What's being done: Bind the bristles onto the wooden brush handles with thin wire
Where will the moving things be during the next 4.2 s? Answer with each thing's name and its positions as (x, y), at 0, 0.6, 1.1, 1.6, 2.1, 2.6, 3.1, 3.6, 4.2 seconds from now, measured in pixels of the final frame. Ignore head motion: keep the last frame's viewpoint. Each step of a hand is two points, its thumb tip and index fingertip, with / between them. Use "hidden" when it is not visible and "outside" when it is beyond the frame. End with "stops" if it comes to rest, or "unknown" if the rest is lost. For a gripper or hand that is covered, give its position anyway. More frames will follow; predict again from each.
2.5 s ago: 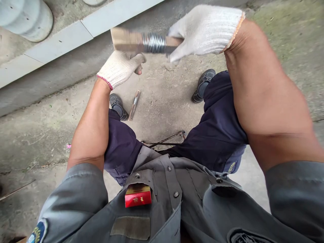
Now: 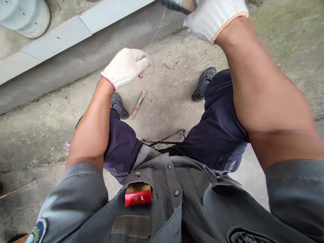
wooden handle wound with wire: (155, 43) (156, 57) (167, 20) (157, 48) (169, 9) (166, 75) (144, 40) (160, 71) (126, 34)
left hand: (146, 63)/(149, 71) (154, 54)/(143, 71) (146, 62)/(150, 71) (148, 60)/(150, 64) (151, 64)/(154, 72) (150, 72)/(149, 82) (146, 82)/(149, 94) (141, 78)/(147, 77) (150, 83)/(151, 88)

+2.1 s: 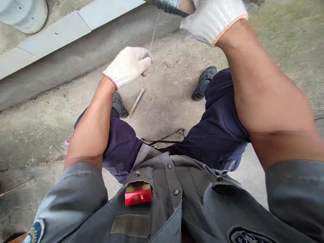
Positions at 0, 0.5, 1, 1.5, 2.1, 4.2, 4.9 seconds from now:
wooden handle wound with wire: (171, 5) (167, 73) (146, 36) (161, 69) (128, 29) (133, 87) (159, 86)
thin metal wire strand: (154, 32) hidden hidden hidden hidden hidden (146, 80)
left hand: (152, 61)/(155, 70) (151, 70)/(149, 80) (147, 80)/(150, 92) (142, 76)/(148, 75) (151, 81)/(152, 86) unknown
right hand: (185, 30)/(188, 20) (184, 75)/(186, 71) (163, 69)/(175, 71) (179, 65)/(182, 66) (152, 69)/(164, 68) (145, 82)/(154, 74) (174, 86)/(184, 78)

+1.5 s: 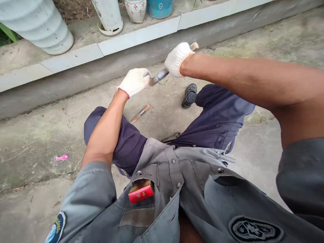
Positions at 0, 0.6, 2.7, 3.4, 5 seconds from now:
wooden handle wound with wire: (163, 74) (149, 46) (146, 83) (160, 88) (132, 46)
left hand: (150, 78)/(153, 80) (157, 81)/(156, 87) unknown
right hand: (174, 72)/(177, 70) (161, 67)/(167, 69) (156, 77)/(160, 74) (171, 87)/(178, 80) (146, 57)/(157, 50)

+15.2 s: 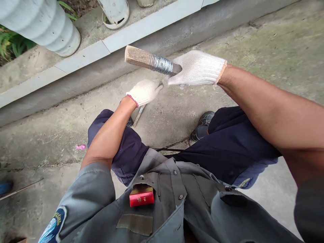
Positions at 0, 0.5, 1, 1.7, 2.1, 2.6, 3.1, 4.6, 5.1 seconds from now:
wooden handle wound with wire: (160, 64) (162, 53) (166, 54) (169, 49) (178, 36) (178, 74) (173, 88) hidden hidden
right hand: (168, 83)/(173, 81) (171, 74)/(177, 76) (170, 76)/(179, 77) (172, 73)/(182, 75) (179, 63)/(189, 66) (194, 76)/(193, 77) (186, 94)/(189, 91) unknown

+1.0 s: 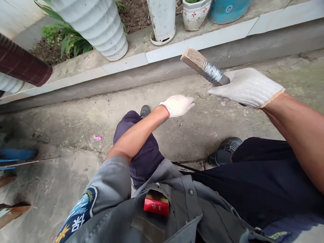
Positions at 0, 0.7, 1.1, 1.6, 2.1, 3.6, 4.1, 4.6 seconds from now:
wooden handle wound with wire: (211, 71) (215, 67) (227, 57) (214, 91) (209, 103) hidden hidden (198, 90)
right hand: (209, 92)/(217, 94) (212, 89)/(221, 93) (222, 81)/(232, 86) (233, 96)/(230, 97) (222, 112)/(225, 110) unknown

